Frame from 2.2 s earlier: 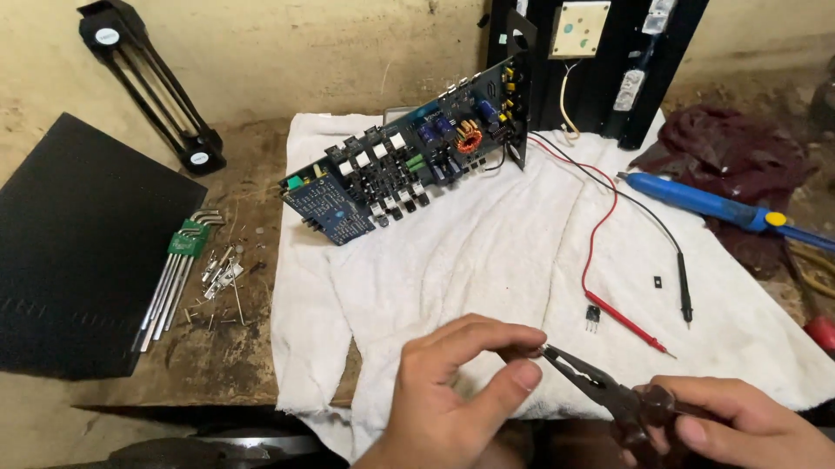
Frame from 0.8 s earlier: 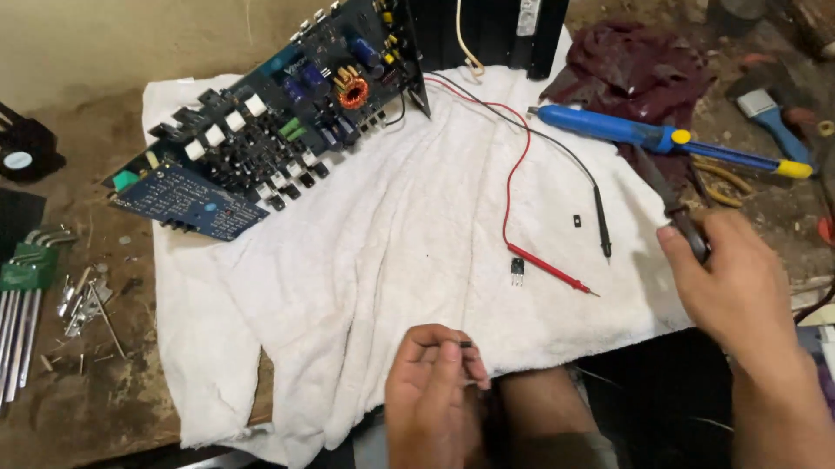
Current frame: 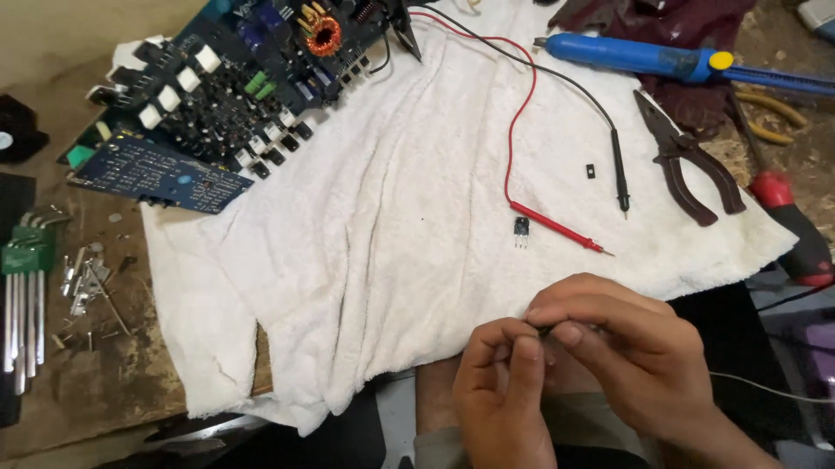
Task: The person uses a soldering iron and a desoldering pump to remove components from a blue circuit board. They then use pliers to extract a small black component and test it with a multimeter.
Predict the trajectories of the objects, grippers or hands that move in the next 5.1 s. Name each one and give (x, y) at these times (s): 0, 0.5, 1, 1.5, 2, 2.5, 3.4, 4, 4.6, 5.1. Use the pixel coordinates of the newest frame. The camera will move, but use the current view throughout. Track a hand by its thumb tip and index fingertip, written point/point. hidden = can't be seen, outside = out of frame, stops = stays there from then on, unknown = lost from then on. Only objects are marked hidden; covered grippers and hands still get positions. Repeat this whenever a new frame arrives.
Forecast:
tiny black component: (544, 331) (552, 369) (551, 376) (548, 370) (541, 280) hidden hidden (450, 208) stops
blue circuit board: (248, 98) (248, 98) (248, 98) (248, 98) (248, 98) (248, 98) (248, 98) (248, 98) (297, 136) (315, 158)
gray analog multimeter: hidden hidden hidden hidden hidden hidden hidden hidden (245, 52) (265, 46)
left hand: (531, 337)/(535, 340) (542, 386)/(543, 383) (545, 397)/(545, 400) (540, 391)/(540, 392) (459, 383)/(465, 379) (393, 386)/(403, 385) outside (64, 404)/(69, 374) (166, 72)/(149, 90) (266, 40)/(239, 71)
right hand: (556, 330)/(538, 319) (567, 394)/(549, 378) (563, 403)/(543, 385) (557, 394)/(538, 375) (549, 302)/(544, 296) (467, 236)/(464, 234) (435, 247)/(436, 224) outside (422, 27)/outside (473, 102)/(465, 48)

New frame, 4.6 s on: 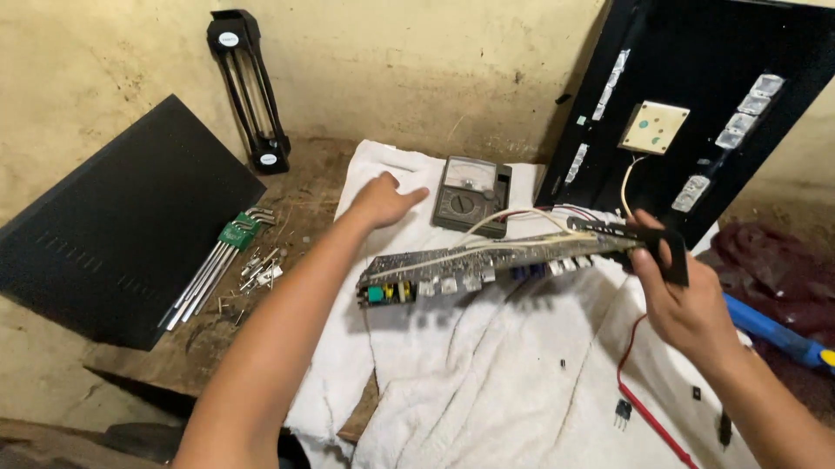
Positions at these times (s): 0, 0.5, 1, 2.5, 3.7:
blue circuit board: (502, 264) (497, 284) (491, 297) (483, 256) (483, 256)
gray analog multimeter: (472, 195) (479, 195) (524, 138) (424, 392) (375, 388)
red test probe: (656, 426) (656, 426) (656, 426) (687, 441) (744, 355)
black test probe: (724, 427) (724, 427) (724, 427) (724, 427) (737, 365)
left hand: (426, 187)/(395, 186) (481, 192)/(446, 197) (513, 125)/(506, 139) (392, 401)/(370, 384) (345, 437)/(298, 405)
right hand: (639, 251)/(637, 212) (645, 304)/(642, 267) (630, 323)/(625, 324) (777, 315)/(780, 329) (757, 387)/(744, 380)

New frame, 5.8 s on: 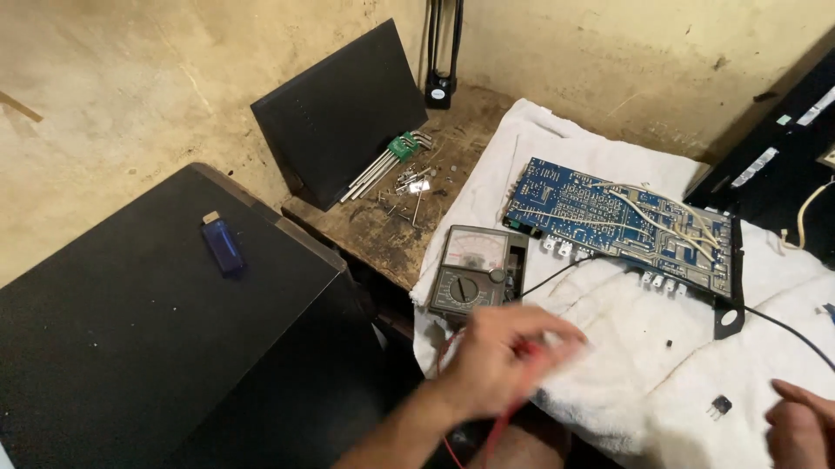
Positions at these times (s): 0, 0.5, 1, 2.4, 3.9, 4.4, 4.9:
red test probe: (526, 354) (436, 174) (483, 178) (642, 338) stops
black test probe: hidden (791, 446) hidden (729, 372) (722, 369) stops
left hand: (566, 340)/(573, 329) (441, 190)/(429, 182) (459, 170)/(498, 148) (662, 345)/(664, 341) stops
right hand: (778, 416)/(775, 384) (775, 466)/(776, 425) unknown

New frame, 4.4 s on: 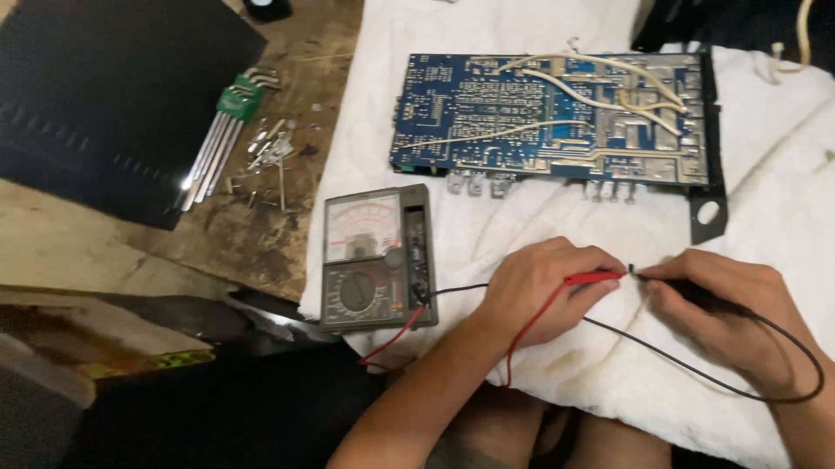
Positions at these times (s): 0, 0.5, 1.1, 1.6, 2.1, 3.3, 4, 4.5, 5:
red test probe: (595, 278) (588, 274) (589, 276) (596, 274) (588, 274) (595, 277) (595, 277) (465, 147) (473, 179)
black test probe: (691, 290) (687, 287) (691, 290) (698, 290) (691, 291) (697, 289) (695, 289) (771, 233) (611, 163)
left hand: (614, 284)/(619, 271) (610, 280)/(615, 270) (609, 281)/(614, 275) (613, 282)/(618, 272) (611, 280)/(614, 273) (613, 283)/(620, 272) (614, 283)/(620, 273) (485, 131)/(482, 114) (501, 159)/(496, 160)
right hand: (647, 288)/(644, 280) (645, 286)/(642, 278) (652, 285)/(643, 278) (650, 287)/(645, 278) (648, 284)/(643, 278) (650, 288)/(645, 282) (649, 287)/(643, 280) (708, 227)/(727, 215) (583, 163)/(571, 150)

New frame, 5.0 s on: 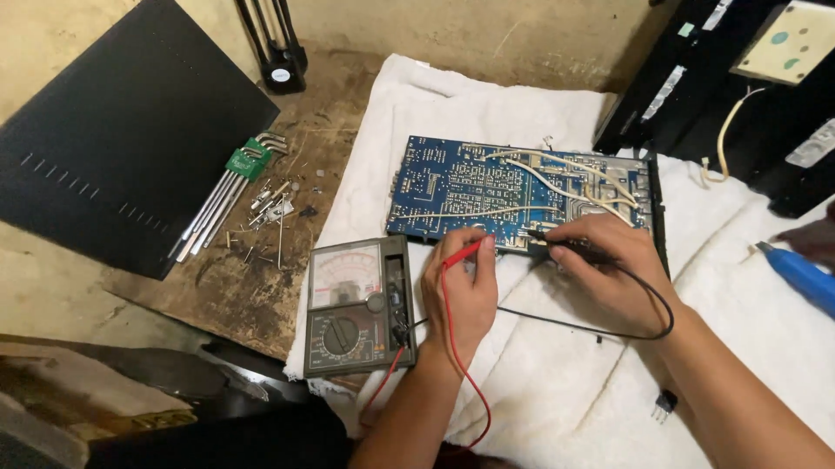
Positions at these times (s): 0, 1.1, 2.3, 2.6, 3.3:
black test probe: (581, 250) (552, 257) (563, 251) (562, 257) (557, 257)
left hand: (488, 238)/(484, 238) (493, 245)/(489, 248) (491, 245)/(487, 246) (495, 248)/(491, 252) (495, 249)/(488, 255)
right hand: (557, 248)/(547, 236) (541, 268)/(530, 252) (547, 259)/(537, 242) (542, 265)/(532, 247) (538, 264)/(526, 247)

